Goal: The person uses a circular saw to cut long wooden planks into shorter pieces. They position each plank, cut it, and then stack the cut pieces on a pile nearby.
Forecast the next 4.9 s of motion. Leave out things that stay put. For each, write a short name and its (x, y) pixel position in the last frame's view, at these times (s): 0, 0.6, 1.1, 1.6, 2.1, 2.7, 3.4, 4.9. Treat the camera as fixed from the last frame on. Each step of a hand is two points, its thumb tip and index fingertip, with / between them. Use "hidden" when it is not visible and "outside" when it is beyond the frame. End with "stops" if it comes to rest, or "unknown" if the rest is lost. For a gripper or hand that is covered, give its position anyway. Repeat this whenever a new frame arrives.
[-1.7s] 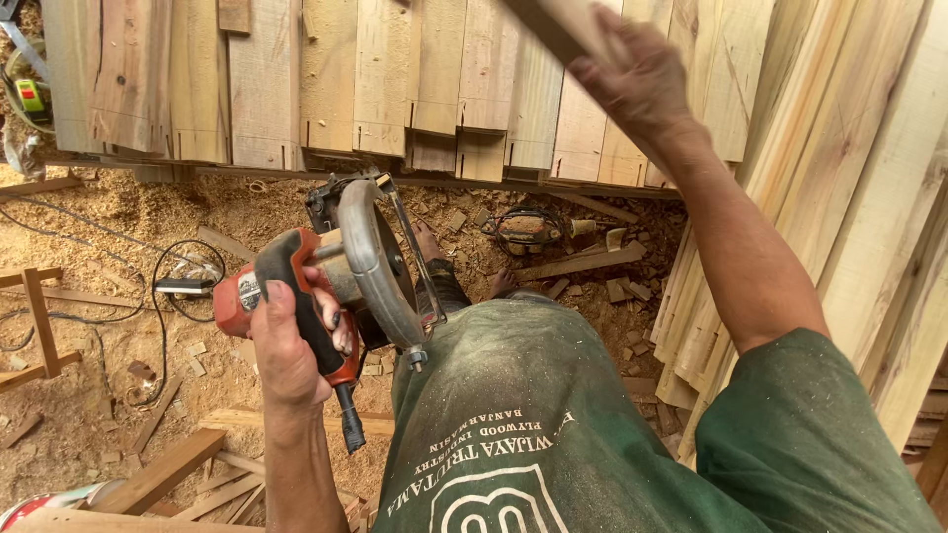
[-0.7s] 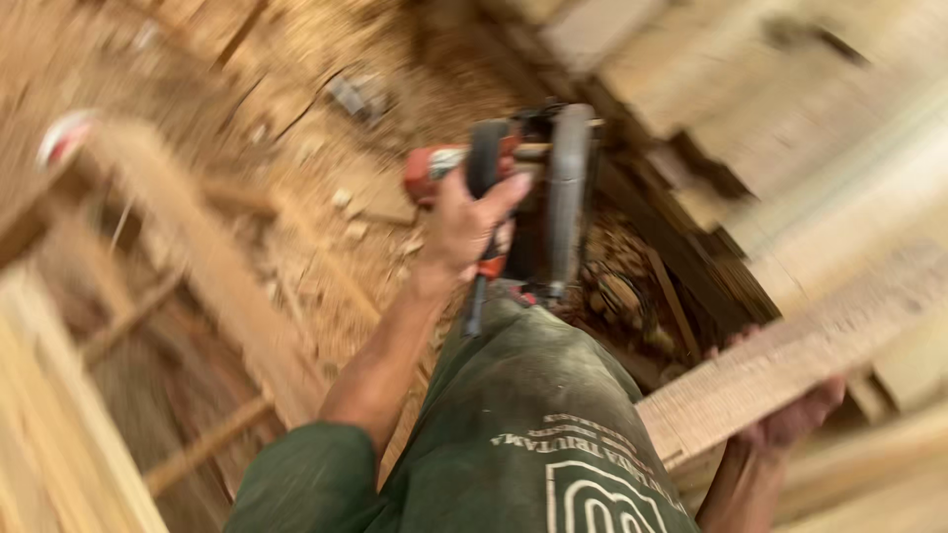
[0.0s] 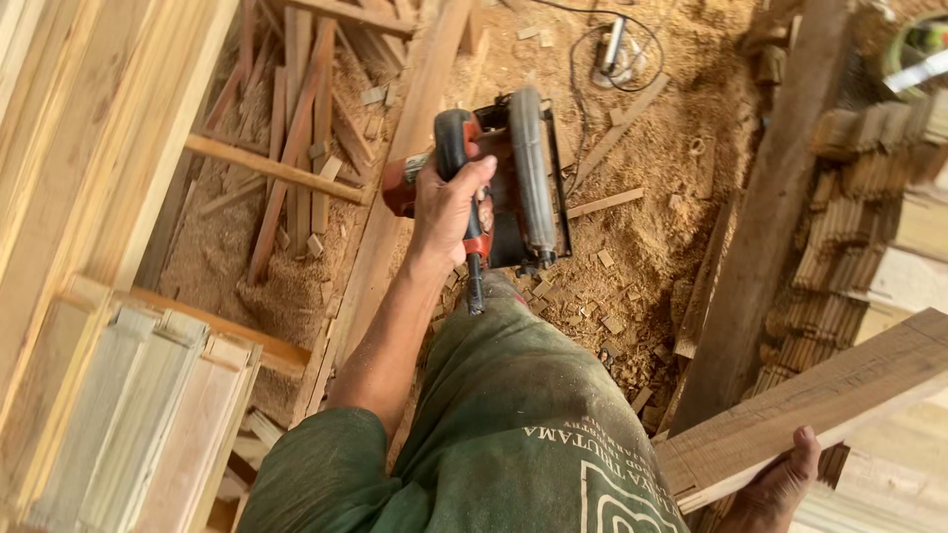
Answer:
red and grey circular saw: (489, 178) (328, 165) (304, 150) (302, 145) (304, 152) (304, 144) (307, 141) hidden
pinkish-brown slotted plank: (807, 407) (731, 233) (674, 161) (653, 117) (636, 135) (620, 141) (595, 187) (792, 203)
left hand: (491, 162)/(476, 155) (306, 153)/(299, 160) (280, 142)/(282, 154) (276, 140)/(279, 151) (271, 143)/(271, 157) (271, 128)/(280, 146) (278, 153)/(288, 164) (537, 93)/(524, 74)
right hand: (800, 425)/(801, 409) (686, 266)/(716, 240) (639, 199)/(655, 172) (627, 162)/(637, 120) (621, 173)/(639, 122) (608, 177)/(616, 132) (590, 208)/(600, 162) (784, 204)/(806, 216)

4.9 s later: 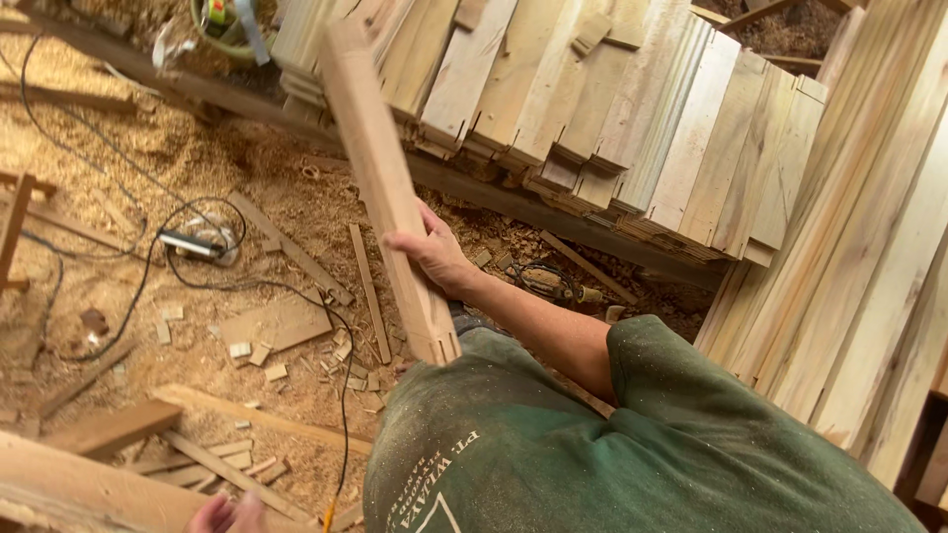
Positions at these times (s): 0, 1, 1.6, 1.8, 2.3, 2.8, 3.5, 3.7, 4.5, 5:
pinkish-brown slotted plank: (385, 192) (446, 31) (464, 5) stops
pale pink slotted plank: (640, 89) (640, 89) (640, 89) (640, 89) (640, 89) (666, 64) (551, 33) stops
yellowish slotted plank with dark streak: (752, 163) (752, 163) (752, 163) (752, 163) (752, 163) (752, 163) (752, 163) (752, 163) (804, 177) (779, 169)
left hand: (248, 480)/(225, 478) (418, 171)/(395, 115) (478, 89)/(479, 49) (509, 155)/(521, 98) (496, 159)/(501, 111) (488, 124)/(487, 88) (539, 133)/(539, 101) (543, 150)/(540, 121) (649, 260)/(634, 237) (672, 254)/(656, 241)
right hand: (386, 245)/(399, 197) (510, 153)/(500, 153) (582, 165)/(631, 147) (571, 168)/(622, 136) (631, 171)/(662, 148) (655, 81)/(673, 85) (618, 146)/(639, 150) (711, 246)/(706, 267) (770, 214)/(743, 223) (754, 269)/(717, 259)

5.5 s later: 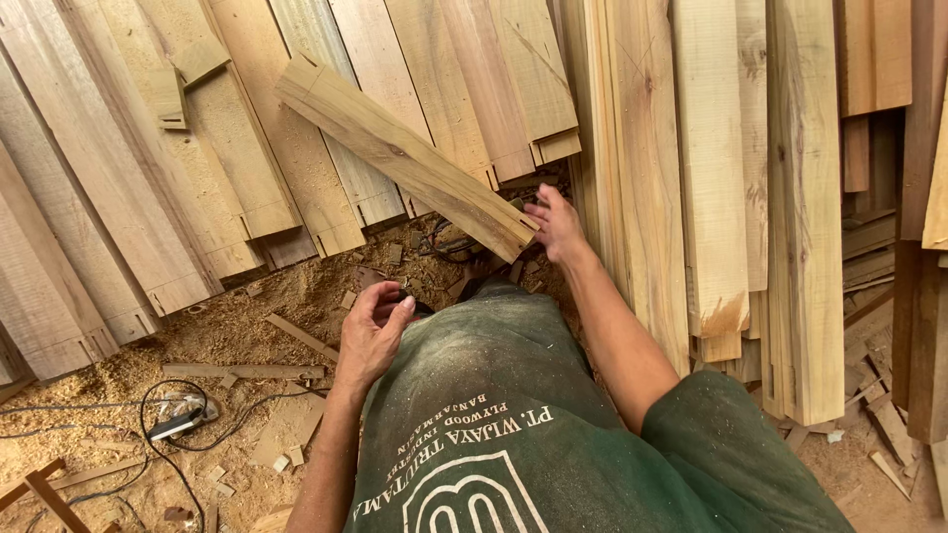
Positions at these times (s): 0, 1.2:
right hand: (540, 184)/(539, 192) (534, 146)/(541, 144)

